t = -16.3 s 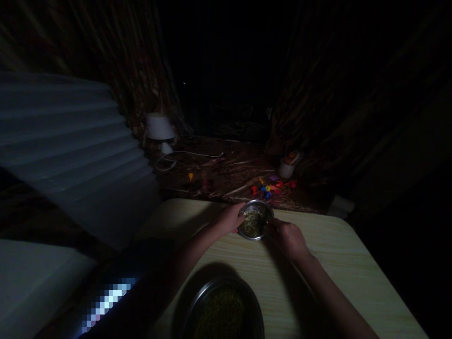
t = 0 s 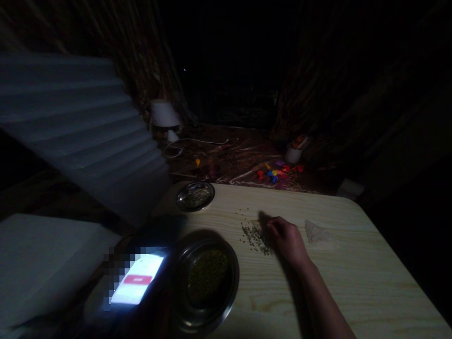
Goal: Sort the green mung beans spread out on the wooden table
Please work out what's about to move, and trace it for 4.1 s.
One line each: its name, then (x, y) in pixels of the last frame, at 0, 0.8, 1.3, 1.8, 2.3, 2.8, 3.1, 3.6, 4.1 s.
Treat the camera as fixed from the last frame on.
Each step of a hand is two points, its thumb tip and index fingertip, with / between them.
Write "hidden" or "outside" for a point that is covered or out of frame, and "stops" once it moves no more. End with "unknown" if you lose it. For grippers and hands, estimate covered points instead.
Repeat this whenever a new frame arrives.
clear plastic set square: (267, 229) (266, 227) (257, 231) (247, 230) (255, 233) (264, 233) (269, 233) (275, 234) (283, 238)
right hand: (269, 225)/(266, 225) (276, 220)/(274, 221) (269, 222)/(267, 222) (251, 221)/(250, 221) (260, 223)/(259, 224) (269, 224)/(268, 224) (275, 225)/(273, 225) (282, 226)/(281, 226) (294, 232)/(293, 231)

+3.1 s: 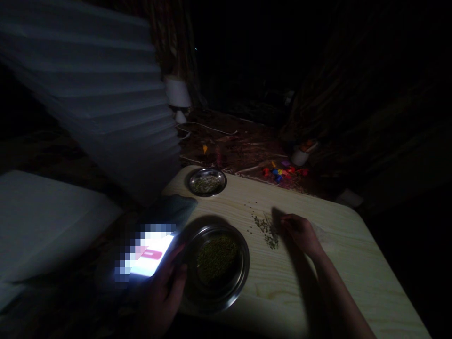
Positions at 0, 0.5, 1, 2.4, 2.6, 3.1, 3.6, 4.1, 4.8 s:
clear plastic set square: (275, 228) (281, 230) (289, 234) (275, 240) (274, 239) (269, 235) (268, 230) hidden hidden
loose green mung beans: (266, 230) (268, 231) (270, 231) (266, 232) (265, 232) (262, 231) (260, 229) (254, 225) (254, 225)
right hand: (283, 221)/(280, 221) (290, 224)/(287, 223) (301, 230)/(298, 230) (284, 231)/(282, 233) (283, 230)/(281, 232) (277, 228)/(275, 230) (274, 223)/(272, 224) (272, 234)/(265, 227) (260, 240)/(253, 227)

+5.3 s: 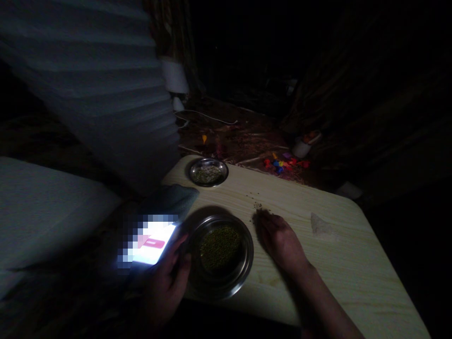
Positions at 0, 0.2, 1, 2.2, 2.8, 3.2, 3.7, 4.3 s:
loose green mung beans: (259, 211) (259, 211) (259, 211) (259, 211) (259, 211) (259, 211) (259, 211) (265, 220)
right hand: (261, 229)/(254, 217) (261, 228)/(254, 216) (271, 232)/(262, 220) (265, 228)/(268, 211) (288, 241)/(285, 236) (271, 242)/(279, 216) (270, 243)/(280, 215) (273, 243)/(278, 222)

